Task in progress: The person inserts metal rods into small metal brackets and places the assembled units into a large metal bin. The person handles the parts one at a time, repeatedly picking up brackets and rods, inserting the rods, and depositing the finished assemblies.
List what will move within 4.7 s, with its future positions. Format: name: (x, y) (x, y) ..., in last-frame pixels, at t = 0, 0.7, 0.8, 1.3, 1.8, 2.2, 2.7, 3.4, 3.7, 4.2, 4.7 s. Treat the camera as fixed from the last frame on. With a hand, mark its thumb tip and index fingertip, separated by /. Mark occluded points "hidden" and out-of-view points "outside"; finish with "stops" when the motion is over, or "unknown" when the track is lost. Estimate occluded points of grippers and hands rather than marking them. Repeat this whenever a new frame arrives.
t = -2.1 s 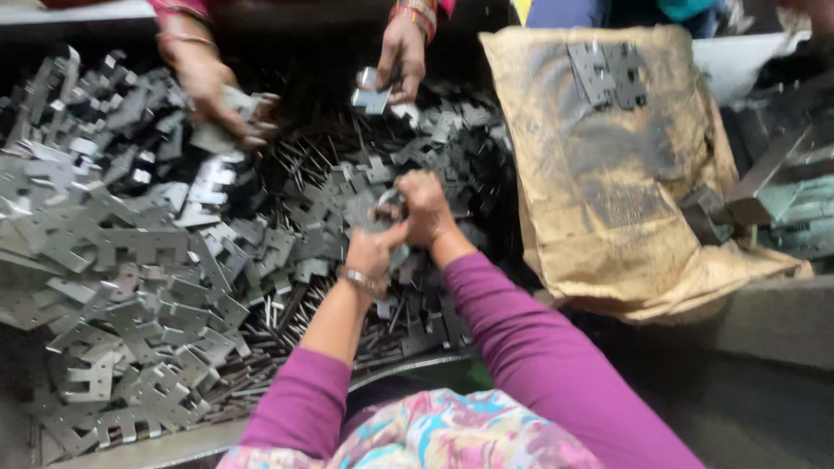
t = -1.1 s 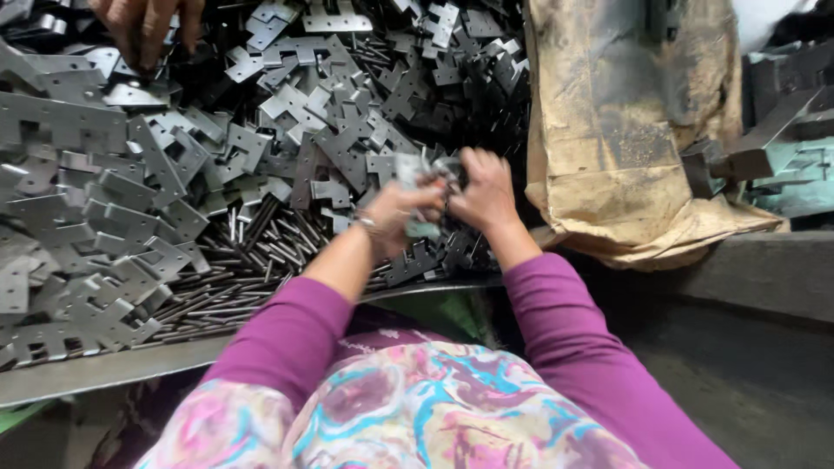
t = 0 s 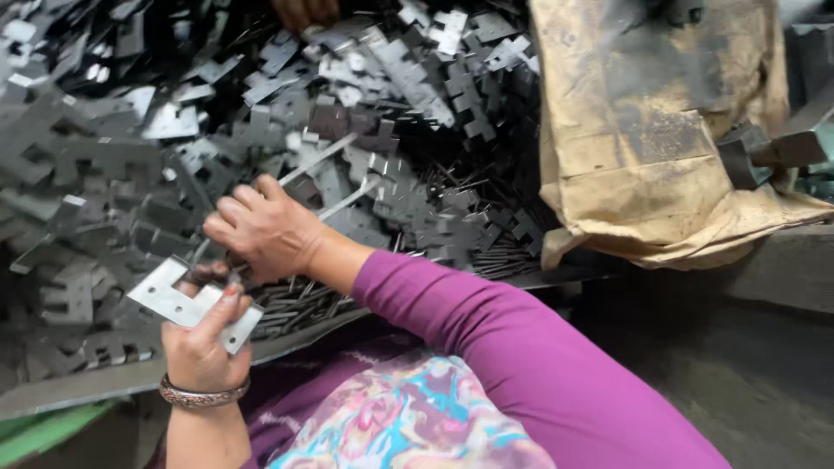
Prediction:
U-shaped metal wire tool: (313, 189) (485, 129) (459, 118) (224, 123) outside outside stops
notched metal hinge bracket: (193, 305) (111, 378) (128, 379) (78, 457) (86, 443) (108, 289) (227, 265) (179, 294) (219, 236) outside (579, 37)
notched metal hinge bracket: hidden hidden hidden hidden hidden hidden (250, 211) (239, 222) (223, 223) outside (593, 34)
left hand: (223, 286)/(206, 266) (169, 319)/(163, 303) (183, 323)/(176, 308) (143, 380)/(130, 372) (181, 353)/(176, 341) (176, 262)/(182, 244) (244, 261)/(249, 255) (228, 232)/(235, 208) (279, 234)/(248, 196) (195, 231)/(194, 215) (169, 221)/(178, 219)
right hand: (218, 255)/(203, 213) (479, 117)/(491, 121) (465, 116)/(475, 126) (239, 81)/(246, 73) (67, 228)/outside (291, 209)/(258, 219) (327, 189)/(297, 174) (311, 203)/(286, 172) (325, 189)/(303, 164) (596, 14)/outside (304, 170)/(277, 174)

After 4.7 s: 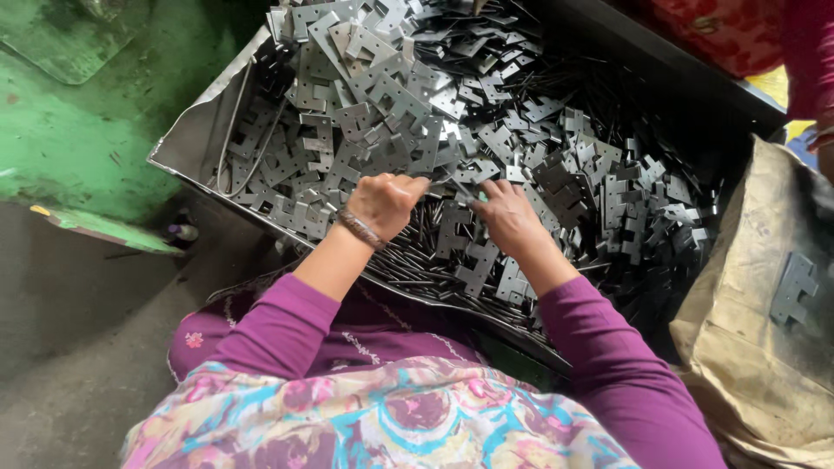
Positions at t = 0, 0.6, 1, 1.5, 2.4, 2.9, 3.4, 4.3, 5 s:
notched metal hinge bracket: (424, 186) (405, 174) (409, 240) (412, 223) (717, 234) (767, 302) hidden hidden hidden
notched metal hinge bracket: (480, 193) (545, 221) (530, 228) (488, 217) (724, 234) (776, 306) hidden hidden hidden
notched metal hinge bracket: hidden hidden hidden hidden hidden (391, 194) (393, 209) (787, 268) (772, 293)
notched metal hinge bracket: hidden hidden hidden hidden hidden (502, 223) (538, 208) (798, 271) (782, 298)
notched metal hinge bracket: hidden hidden hidden hidden hidden hidden hidden (418, 207) (416, 229)
left hand: (408, 186)/(413, 189) (418, 197)/(419, 177) (394, 236)/(397, 237) (423, 207)/(437, 199) (425, 219)/(423, 214) (413, 230)/(416, 209) (424, 206)/(429, 192) (432, 219)/(415, 208) (407, 227)/(407, 228)
right hand: (496, 219)/(474, 207) (550, 237)/(559, 215) (535, 247)/(544, 222) (486, 244)/(490, 213) (688, 253)/(704, 236) (514, 242)/(521, 212) (547, 227)/(553, 207) (763, 288)/(793, 271) (477, 273)/(493, 250)

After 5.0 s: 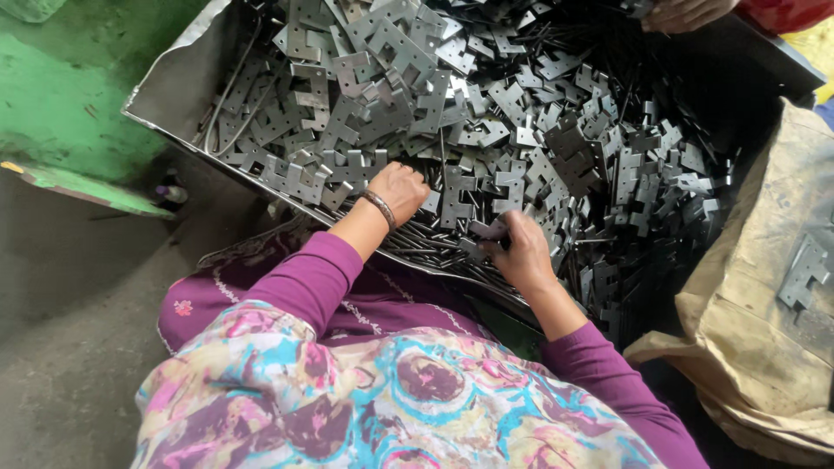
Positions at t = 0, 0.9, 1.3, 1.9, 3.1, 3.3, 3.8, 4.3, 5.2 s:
notched metal hinge bracket: (425, 199) (465, 190) (519, 223) outside (796, 283) (796, 283) hidden hidden hidden
notched metal hinge bracket: (489, 232) (481, 203) (533, 222) outside (808, 288) (808, 288) hidden hidden hidden
notched metal hinge bracket: hidden hidden hidden hidden (423, 131) (392, 153) (462, 191) (738, 230) (806, 285)
notched metal hinge bracket: hidden hidden hidden hidden (544, 186) (556, 186) (482, 190) (748, 234) (815, 290)
left hand: (414, 197)/(414, 197) (487, 196)/(492, 196) (400, 161)/(367, 140) (403, 176)/(398, 172) (432, 152)/(429, 130) (421, 161)/(423, 151) (471, 204)/(467, 193) (384, 213)/(373, 195) (415, 215)/(413, 204)
right hand: (486, 246)/(504, 222) (493, 230)/(487, 196) (542, 237)/(537, 209) (797, 268)/(800, 258) (532, 196)/(545, 175) (550, 196)/(559, 170) (490, 215)/(492, 179) (706, 249)/(726, 223) (555, 264)/(533, 245)

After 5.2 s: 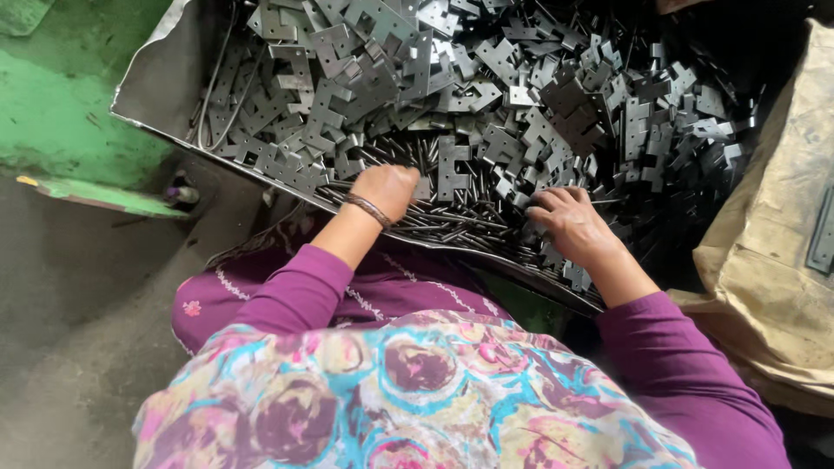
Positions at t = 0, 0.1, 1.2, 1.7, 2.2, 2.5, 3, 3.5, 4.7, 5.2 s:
notched metal hinge bracket: (417, 186) (419, 198) (388, 193) (509, 201) outside (815, 239) hidden hidden hidden hidden
notched metal hinge bracket: (532, 215) (533, 216) (501, 168) (524, 195) outside (829, 243) hidden hidden hidden hidden
notched metal hinge bracket: hidden hidden hidden hidden hidden hidden (429, 191) (334, 144) outside (828, 232)
notched metal hinge bracket: hidden hidden hidden hidden hidden hidden (538, 212) (622, 178) outside outside
notched metal hinge bracket: hidden hidden hidden hidden hidden hidden hidden hidden (328, 119) (379, 151)
left hand: (405, 198)/(403, 187) (408, 209)/(405, 197) (410, 178)/(421, 159) (363, 181)/(350, 178) (336, 182)/(329, 177) (421, 183)/(417, 182) (427, 201)/(416, 192) (350, 153)/(350, 152) (349, 172)/(346, 170) (363, 131)/(385, 130)
right hand: (552, 236)/(528, 218) (554, 231)/(533, 218) (509, 191)/(510, 151) (539, 213)/(532, 181) (823, 250)/outside (574, 213)/(592, 189) (534, 237)/(562, 184) (616, 182)/(636, 152) (827, 229)/outside (502, 228)/(516, 200)

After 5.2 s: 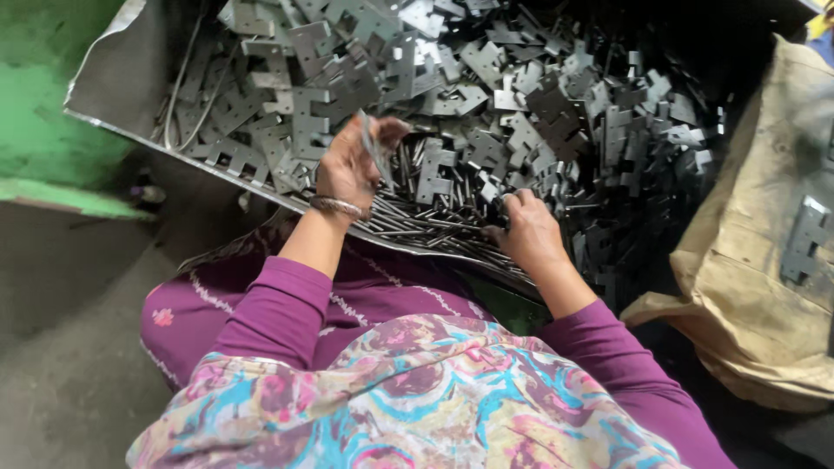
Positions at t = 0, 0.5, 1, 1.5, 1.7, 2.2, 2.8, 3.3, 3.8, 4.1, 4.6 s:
notched metal hinge bracket: (375, 150) (430, 205) (397, 178) (428, 174) (488, 199) outside (797, 254) hidden hidden hidden hidden
notched metal hinge bracket: hidden (524, 206) (560, 191) (437, 175) (503, 196) outside (810, 258) hidden hidden hidden hidden
notched metal hinge bracket: hidden hidden hidden hidden hidden hidden (326, 118) (377, 171) (327, 162) (421, 194) (592, 159)
notched metal hinge bracket: hidden hidden hidden hidden hidden hidden (491, 151) (477, 167) (531, 159) (437, 185) (606, 154)
left hand: (358, 129)/(380, 128) (412, 215)/(417, 210) (418, 188)/(421, 182) (458, 180)/(463, 176) (392, 179)/(383, 171) (371, 159)/(366, 153) (303, 95)/(334, 85) (399, 188)/(388, 184) (342, 136)/(351, 131) (405, 166)/(435, 165) (328, 155)/(311, 137)
right hand: (493, 229)/(506, 202) (516, 211)/(524, 197) (573, 181)/(575, 166) (462, 215)/(447, 178) (515, 203)/(513, 165) (806, 250)/outside (483, 179)/(487, 135) (472, 182)/(471, 153) (535, 147)/(537, 127) (440, 200)/(436, 142) (612, 182)/(615, 164)

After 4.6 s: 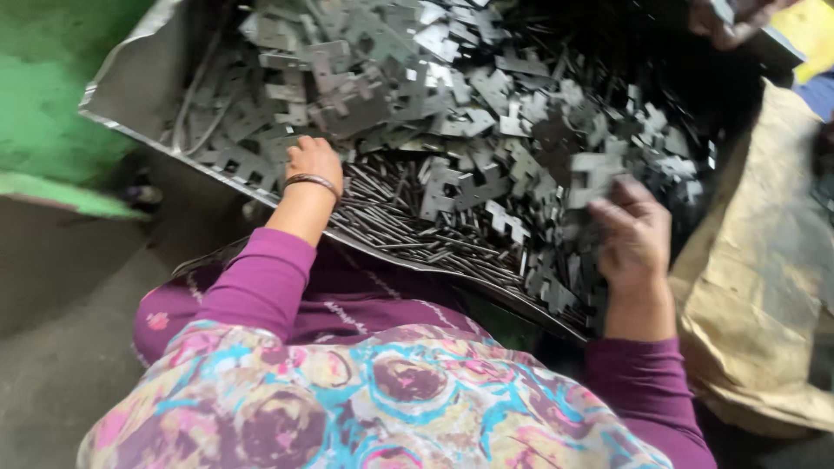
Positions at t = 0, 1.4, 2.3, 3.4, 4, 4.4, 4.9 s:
notched metal hinge bracket: hidden (360, 158) (699, 191) (770, 275) hidden hidden hidden
notched metal hinge bracket: hidden (594, 210) (710, 199) (781, 280) hidden hidden hidden
notched metal hinge bracket: hidden hidden hidden (407, 172) (406, 180) (399, 177) (468, 211)
notched metal hinge bracket: hidden hidden hidden (514, 166) (506, 232) (521, 174) (481, 209)
left hand: (333, 164)/(318, 146) (367, 171)/(362, 166) (402, 131)/(407, 99) (397, 167)/(397, 161) (397, 180)/(410, 175) (397, 154)/(411, 154) (448, 180)/(471, 200)
right hand: (607, 203)/(611, 185) (624, 194)/(608, 184) (693, 217)/(704, 191) (512, 169)/(529, 158) (510, 236)/(510, 215) (526, 189)/(527, 161) (501, 233)/(491, 199)

